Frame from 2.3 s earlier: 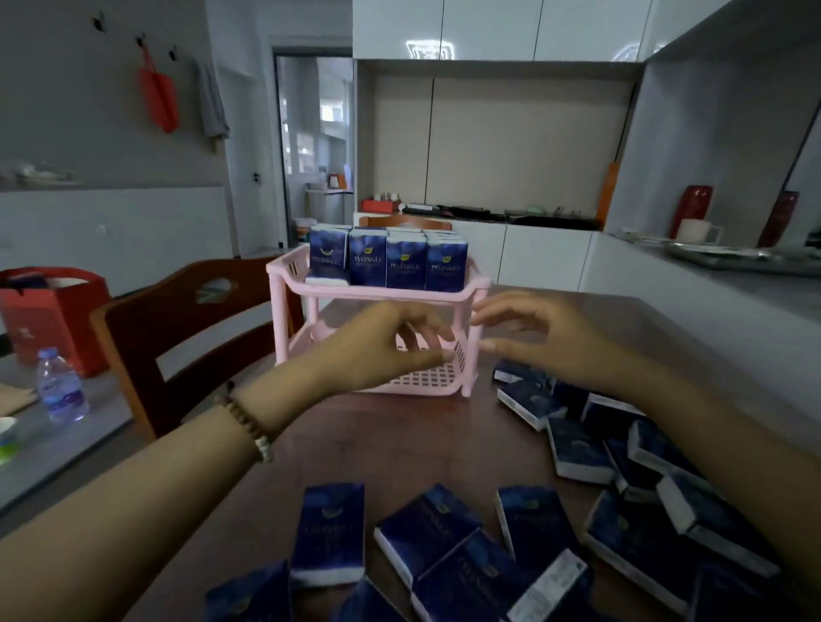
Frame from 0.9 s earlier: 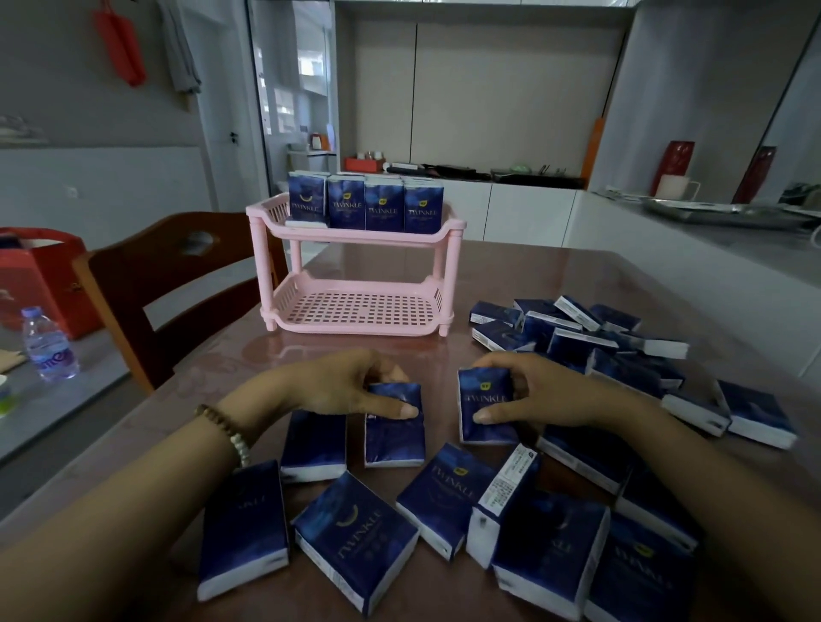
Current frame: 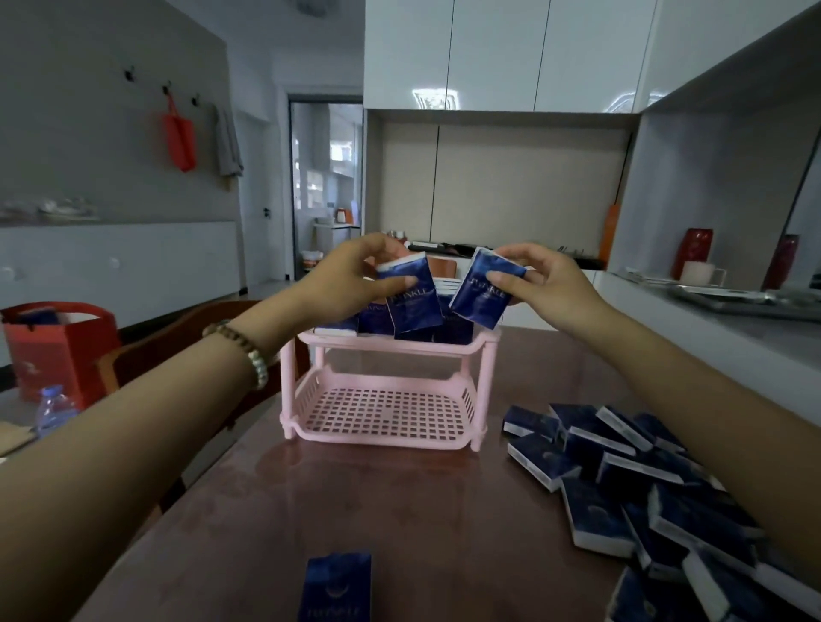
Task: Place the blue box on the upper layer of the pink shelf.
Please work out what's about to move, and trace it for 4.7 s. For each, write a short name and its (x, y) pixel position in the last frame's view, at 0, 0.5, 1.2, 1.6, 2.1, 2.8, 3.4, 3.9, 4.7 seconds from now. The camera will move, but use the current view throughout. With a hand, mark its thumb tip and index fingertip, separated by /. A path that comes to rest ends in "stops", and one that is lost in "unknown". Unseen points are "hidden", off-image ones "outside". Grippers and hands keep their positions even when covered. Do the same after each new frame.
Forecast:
blue tissue pack: (412, 295) (415, 305) (416, 318) stops
blue tissue pack: (485, 289) (463, 301) (459, 320) stops
blue tissue pack: (336, 590) (336, 590) (336, 590) (336, 590) (336, 590) (336, 590) (344, 567) (342, 502) (364, 410)
blue tissue pack: outside outside outside outside outside outside (463, 493) (430, 502) (415, 419)
left hand: (411, 280)/(411, 265) (420, 288)/(421, 275) (418, 305)/(428, 284) (418, 299)/(421, 271) (387, 429)/(397, 406) outside/(483, 603) (340, 615)/(344, 552) (332, 538)/(340, 492) (330, 399)/(334, 386)
right hand: (491, 273)/(489, 255) (467, 285)/(463, 266) (458, 308)/(454, 282) (462, 302)/(461, 269) (452, 414)/(439, 390) outside (463, 500)/(453, 504) (418, 510)/(409, 478) (366, 398)/(366, 388)

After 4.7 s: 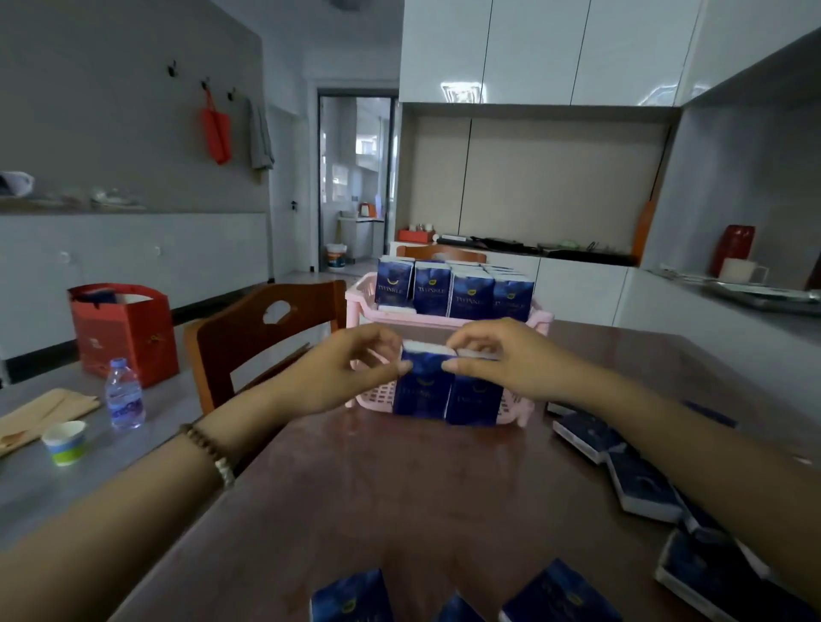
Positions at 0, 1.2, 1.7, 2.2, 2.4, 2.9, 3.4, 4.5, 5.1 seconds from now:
blue tissue pack: (423, 381) (440, 277) (405, 249) (400, 284) stops
blue tissue pack: (475, 389) (480, 280) (443, 260) (435, 287) (434, 290) stops
left hand: (409, 362)/(410, 352) (402, 287)/(396, 300) (382, 268)/(377, 282) (385, 255)/(378, 279) (392, 247)/(383, 274) (399, 282)/(386, 262) (395, 295)/(401, 275) (450, 429)/(441, 365) unknown
right hand: (440, 363)/(437, 355) (455, 245)/(447, 250) (426, 224)/(420, 228) (414, 262)/(409, 259) (411, 268)/(408, 262) (417, 275)/(418, 251) (440, 298)/(429, 259) (501, 435)/(462, 386) outside/(521, 579)

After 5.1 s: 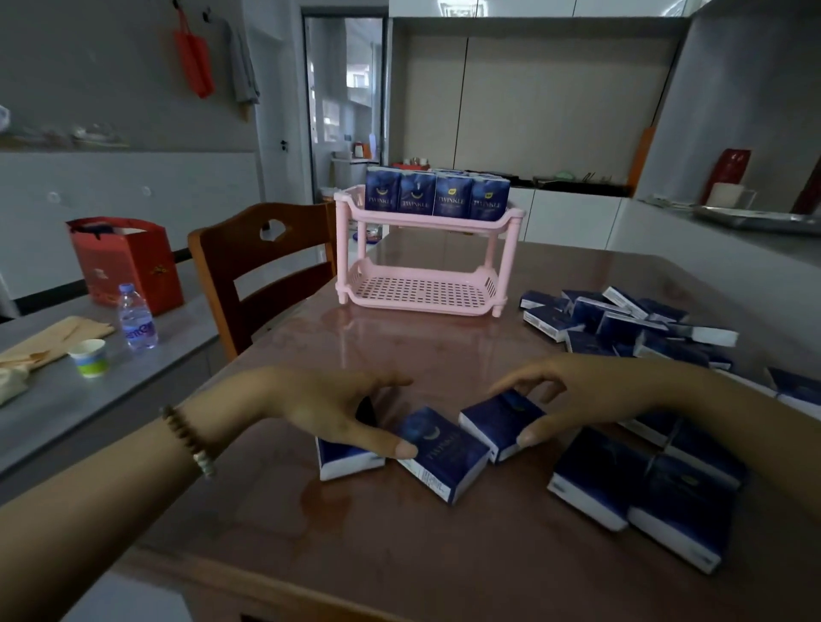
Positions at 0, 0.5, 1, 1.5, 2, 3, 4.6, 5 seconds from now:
blue tissue pack: (348, 444) (337, 389) (350, 378) (374, 277) (374, 169) (383, 194) (381, 188) (381, 188)
blue tissue pack: (502, 422) (475, 366) (437, 353) (440, 268) (428, 148) (416, 192) stops
blue tissue pack: (441, 453) (441, 453) (441, 453) (441, 453) hidden hidden (444, 448) (450, 397)
blue tissue pack: (599, 477) (599, 477) (599, 477) (599, 477) hidden hidden (589, 473) (552, 433)
right hand: (511, 438)/(476, 397) (474, 385)/(466, 349) (427, 345)/(423, 315) (439, 262)/(437, 243) (431, 139)/(435, 124) (414, 188)/(416, 168) (608, 503)/(549, 437) (550, 456)/(520, 393)

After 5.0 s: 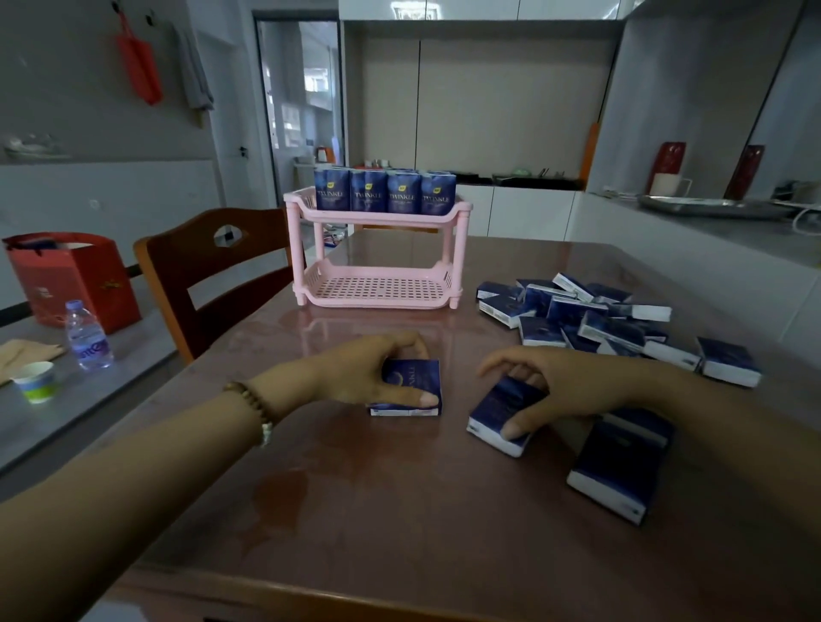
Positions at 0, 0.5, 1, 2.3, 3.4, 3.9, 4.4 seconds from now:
blue tissue pack: (407, 387) (393, 358) (348, 230) (328, 195) (324, 189) stops
blue tissue pack: (507, 414) (479, 375) (436, 225) (369, 196) (364, 190) stops
blue tissue pack: hidden hidden (638, 368) (638, 368) (638, 368) (638, 368) (621, 369)
left hand: (431, 402)/(423, 372) (387, 363)/(391, 320) (345, 214)/(346, 194) (328, 188)/(329, 167) (549, 313)/(544, 279) (591, 369)/(576, 353) (563, 384)/(557, 358)
right hand: (497, 432)/(470, 377) (453, 373)/(470, 361) (429, 216)/(423, 190) (360, 186)/(358, 162) (612, 323)/(600, 287) (644, 356)/(628, 351) (627, 354)/(600, 349)

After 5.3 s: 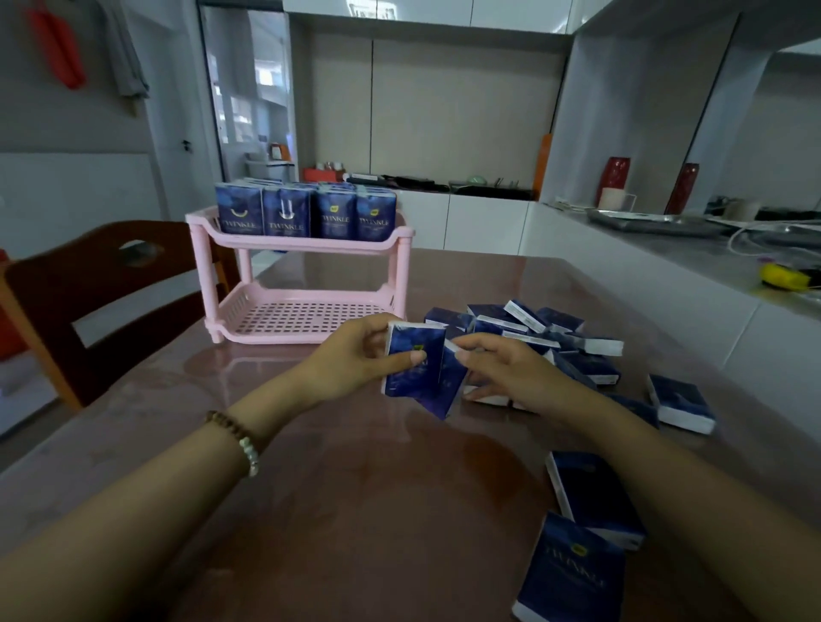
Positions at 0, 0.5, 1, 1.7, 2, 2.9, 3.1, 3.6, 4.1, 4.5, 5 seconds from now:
blue tissue pack: (413, 359) (340, 269) (337, 335) (334, 324) (330, 278) (331, 210) stops
blue tissue pack: (443, 381) (396, 419) (395, 424) (420, 416) (405, 296) (376, 208) (372, 217) stops
left hand: (417, 358)/(419, 338) (345, 249)/(342, 239) (337, 323)/(341, 307) (333, 311)/(337, 296) (331, 266)/(332, 254) (332, 203)/(335, 192) (331, 205)/(333, 183) (293, 150)/(295, 146) (294, 173)/(293, 184) (308, 159)/(304, 197) (306, 168)/(309, 180)
right hand: (453, 350)/(440, 344) (417, 315)/(410, 303) (393, 433)/(374, 386) (405, 430)/(414, 390) (401, 289)/(400, 253) (377, 196)/(372, 172) (372, 211)/(369, 185) (350, 188)/(352, 152) (314, 207)/(320, 184) (315, 205)/(320, 173) (319, 208)/(333, 194)

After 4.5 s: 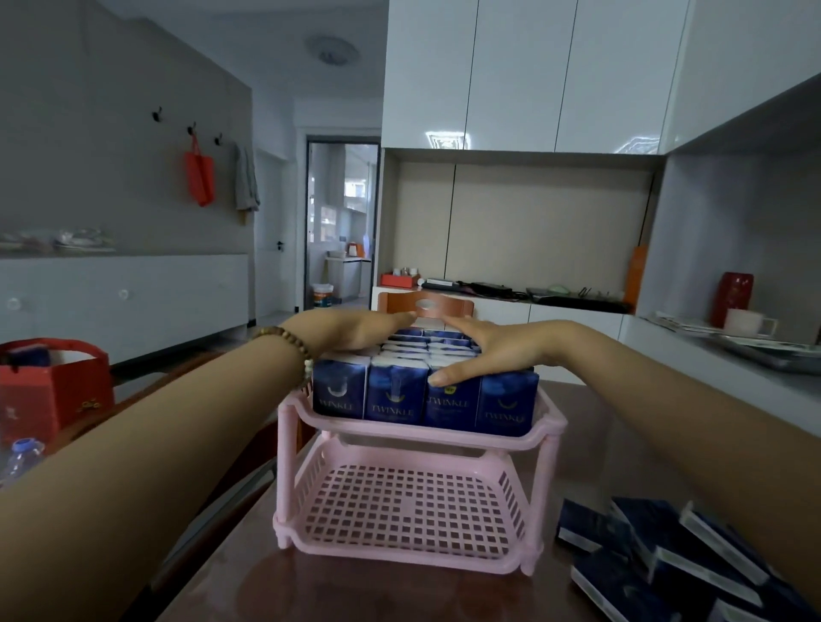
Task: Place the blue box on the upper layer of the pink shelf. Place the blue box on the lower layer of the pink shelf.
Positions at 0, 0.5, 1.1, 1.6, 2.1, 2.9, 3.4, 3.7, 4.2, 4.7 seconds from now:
blue tissue pack: outside outside outside outside outside outside outside outside outside (386, 600)
blue tissue pack: outside outside outside outside outside outside outside outside outside (501, 593)
left hand: (421, 313)/(408, 350) (420, 325)/(417, 331) (439, 331)/(435, 330) (444, 343)/(434, 339) (469, 354)/(459, 335) outside/(679, 590) outside outside outside (403, 595)/(376, 566)
right hand: (432, 379)/(430, 325) (437, 384)/(443, 349) (470, 304)/(460, 325) (451, 334)/(445, 345) (531, 334)/(505, 323) outside outside outside outside outside/(505, 568)

